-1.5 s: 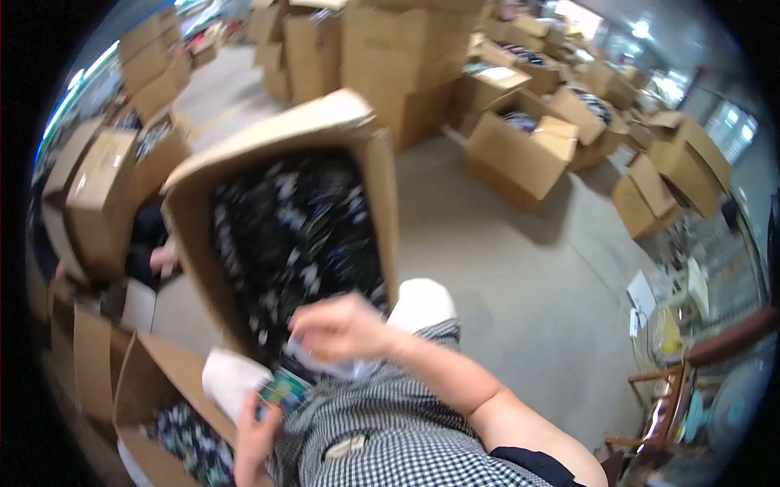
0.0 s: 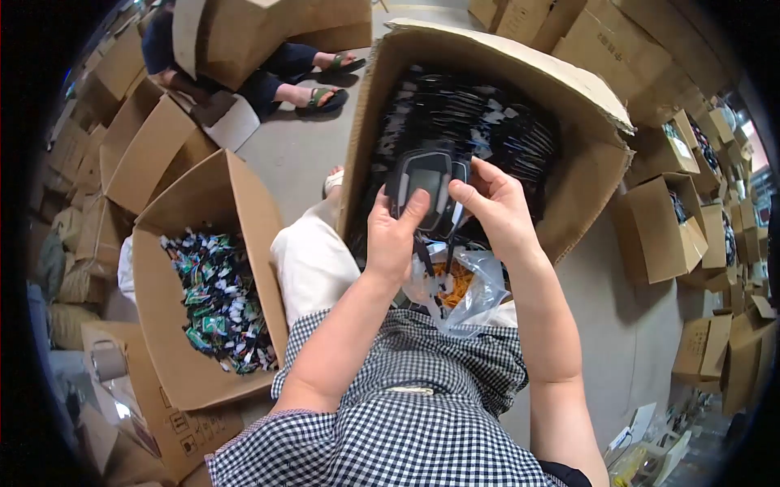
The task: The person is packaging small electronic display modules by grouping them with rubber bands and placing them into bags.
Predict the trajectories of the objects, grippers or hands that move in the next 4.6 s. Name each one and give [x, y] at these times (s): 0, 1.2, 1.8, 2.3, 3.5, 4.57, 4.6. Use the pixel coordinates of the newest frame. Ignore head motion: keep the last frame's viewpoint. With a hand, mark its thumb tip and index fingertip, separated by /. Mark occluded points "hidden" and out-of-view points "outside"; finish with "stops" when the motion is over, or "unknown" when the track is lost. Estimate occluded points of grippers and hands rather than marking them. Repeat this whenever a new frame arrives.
black display module with wires: [422, 189] [356, 231] [404, 228] [362, 232] [330, 339] hidden hidden
black display module with wires: [458, 195] [408, 260] [427, 234] [344, 258] [309, 347] [250, 287] [230, 281]
left hand: [422, 194]/[416, 175] [337, 244]/[360, 225] [421, 255]/[416, 225] [337, 274]/[340, 252] [297, 365]/[340, 351] [261, 308]/[256, 294] [239, 302]/[233, 291]
right hand: [455, 186]/[452, 169] [424, 251]/[409, 245] [437, 220]/[455, 181] [442, 291]/[448, 286] [420, 403]/[413, 409] [473, 224]/[467, 214] [477, 220]/[475, 210]

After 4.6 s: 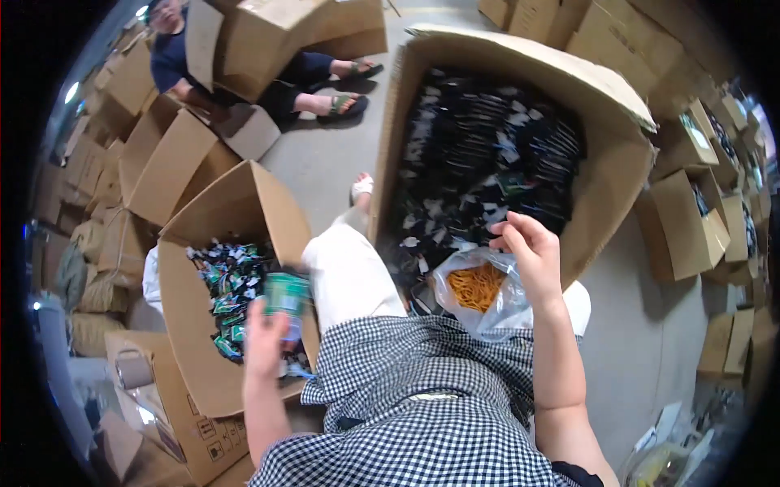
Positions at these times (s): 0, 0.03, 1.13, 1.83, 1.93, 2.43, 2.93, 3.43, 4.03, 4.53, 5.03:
black display module with wires: [285, 296] [264, 290] hidden hidden hidden hidden hidden hidden hidden hidden hidden
pair of display modules: hidden hidden [441, 181] [451, 304] [440, 294] [434, 249] [417, 271] [449, 281] [442, 320] [418, 276] [408, 320]
black display module with wires: hidden hidden [535, 223] [507, 263] [503, 268] [481, 297] [481, 297] hidden hidden hidden hidden
left hand: [297, 316]/[291, 302] [274, 310]/[267, 300] [432, 183]/[441, 174] [428, 267]/[464, 269] [418, 258]/[457, 263] [432, 263]/[432, 250] [419, 280]/[416, 268] [441, 296]/[444, 280] [422, 337]/[444, 314] [415, 302]/[413, 274] [397, 341]/[398, 315]
right hand: [505, 229]/[499, 220] [509, 226]/[506, 216] [540, 195]/[540, 177] [463, 273]/[471, 241] [451, 265]/[461, 229] [491, 237]/[490, 220] [501, 286]/[500, 284] [482, 289]/[477, 282] [500, 345]/[490, 333] [489, 319]/[477, 225] [444, 351]/[435, 285]

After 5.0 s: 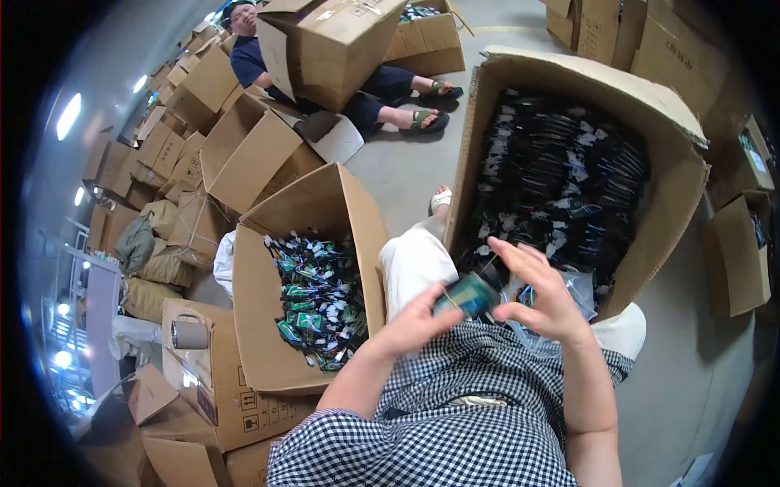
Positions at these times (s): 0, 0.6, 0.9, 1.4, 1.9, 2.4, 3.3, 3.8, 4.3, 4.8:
black display module with wires: hidden [529, 281] [534, 284] [501, 230] [466, 250] [477, 335] [490, 236] [505, 269] [521, 274] [485, 228]
black display module with wires: hidden hidden hidden hidden [592, 160] [484, 370] [510, 255] [489, 265] [505, 269] [467, 229]
left hand: [457, 312]/[460, 292] [381, 270]/[371, 256] [509, 300]/[535, 280] [504, 237]/[503, 224] [453, 254]/[463, 243] [452, 327]/[486, 321] [492, 266]/[494, 248] [475, 274]/[481, 259] [484, 276]/[507, 268] [445, 243]/[476, 241]
right hand: [496, 319]/[494, 262] [535, 285]/[546, 258] [539, 291]/[545, 267] [565, 196]/[562, 166] [600, 170]/[601, 143] [527, 367]/[520, 367] [550, 236]/[544, 228] [544, 282]/[546, 276] [551, 303]/[547, 296] [530, 268]/[529, 242]

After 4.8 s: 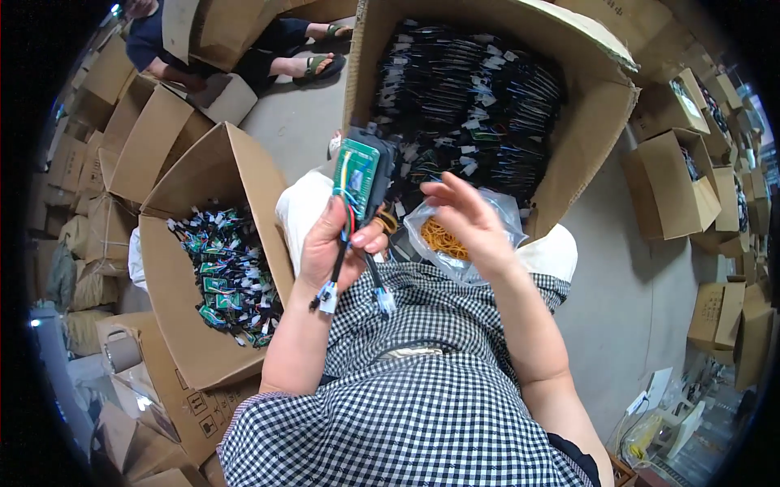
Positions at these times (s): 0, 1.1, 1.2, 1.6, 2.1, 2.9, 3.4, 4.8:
black display module with wires: [381, 173] [430, 223] [435, 219] [454, 203] hidden hidden hidden hidden
black display module with wires: [356, 177] [409, 211] [432, 234] [418, 216] [239, 235] hidden hidden hidden
pair of display modules: hidden hidden hidden hidden hidden hidden [400, 208] [458, 197]
left hand: [330, 198]/[370, 190] [388, 227]/[422, 225] [416, 251]/[432, 237] [407, 258]/[418, 229] [239, 261]/[231, 253] [277, 266]/[264, 255] [351, 191]/[425, 194] [459, 224]/[458, 198]
right hand: [443, 214]/[439, 183] [592, 296]/[576, 281] [623, 265]/[593, 215] [504, 195]/[481, 171] [515, 170]/[517, 154] [514, 139]/[500, 128] [421, 253]/[421, 249] [472, 189]/[487, 143]

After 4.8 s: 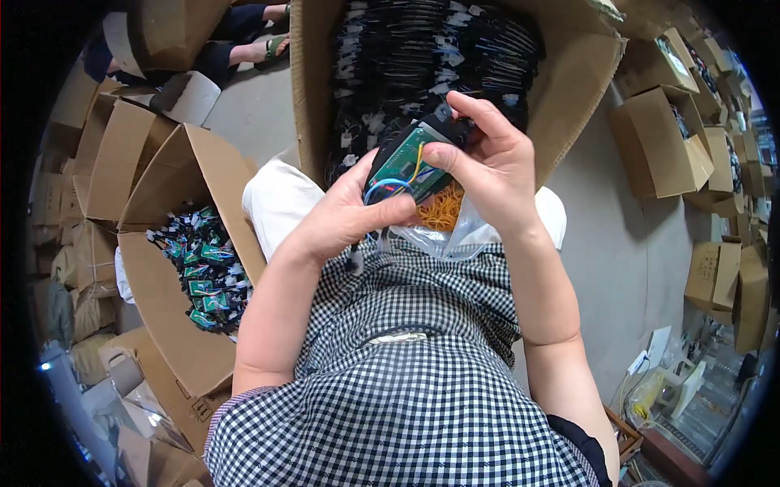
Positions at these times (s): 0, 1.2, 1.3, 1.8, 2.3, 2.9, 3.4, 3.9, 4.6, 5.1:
pair of display modules: [412, 164] [361, 201] [349, 187] [356, 219] [363, 245] hidden hidden hidden hidden hidden
pair of display modules: hidden hidden hidden hidden hidden hidden [476, 106] [382, 195] [368, 195] [366, 204]
left hand: [415, 197]/[416, 165] [338, 215]/[380, 215] [321, 201]/[375, 219] [392, 250]/[397, 220] [354, 272]/[353, 235] [221, 264]/[213, 251] [327, 223]/[337, 209] [343, 187]/[387, 170] [381, 211]/[386, 179] [356, 215]/[365, 200]
right hand: [427, 152]/[440, 97] [449, 226]/[437, 218] [420, 275]/[401, 275] [389, 218]/[385, 178] [419, 224]/[403, 185] [487, 130]/[469, 113] [483, 109]/[477, 101] [406, 249]/[420, 188] [404, 220]/[408, 183] [430, 177]/[428, 161]

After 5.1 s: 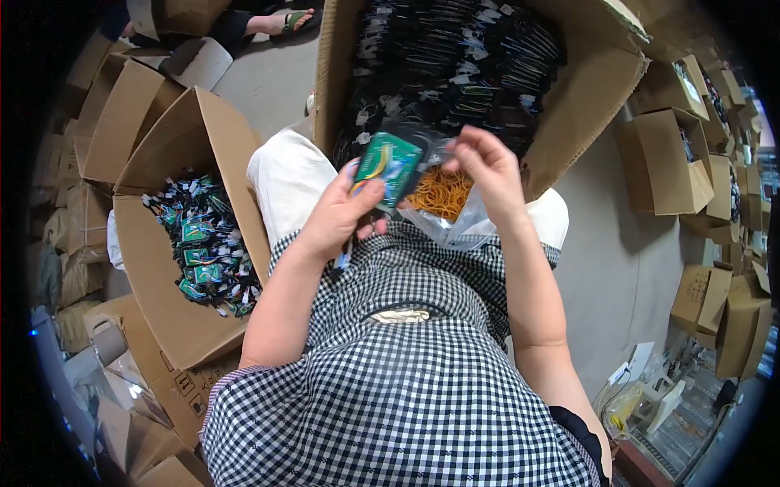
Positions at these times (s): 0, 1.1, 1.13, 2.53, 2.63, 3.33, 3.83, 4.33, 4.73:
pair of display modules: [389, 169] [367, 151] [368, 150] hidden hidden hidden hidden hidden hidden
black display module with wires: hidden hidden hidden hidden hidden [484, 64] [340, 150] [309, 114] [287, 96]
left hand: [379, 178]/[386, 166] [346, 159]/[376, 152] [347, 161]/[374, 154] [219, 215]/[208, 208] [231, 203]/[219, 192] [357, 143]/[401, 148] [335, 144]/[359, 136] [316, 113]/[332, 110] [294, 100]/[307, 83]
right hand: [455, 152]/[452, 137] [436, 251]/[420, 246] [450, 250]/[431, 240] [499, 116]/[490, 112] [498, 113]/[491, 111] [508, 105]/[504, 95] [518, 129]/[509, 116] [522, 73]/[523, 72] [534, 106]/[527, 95]

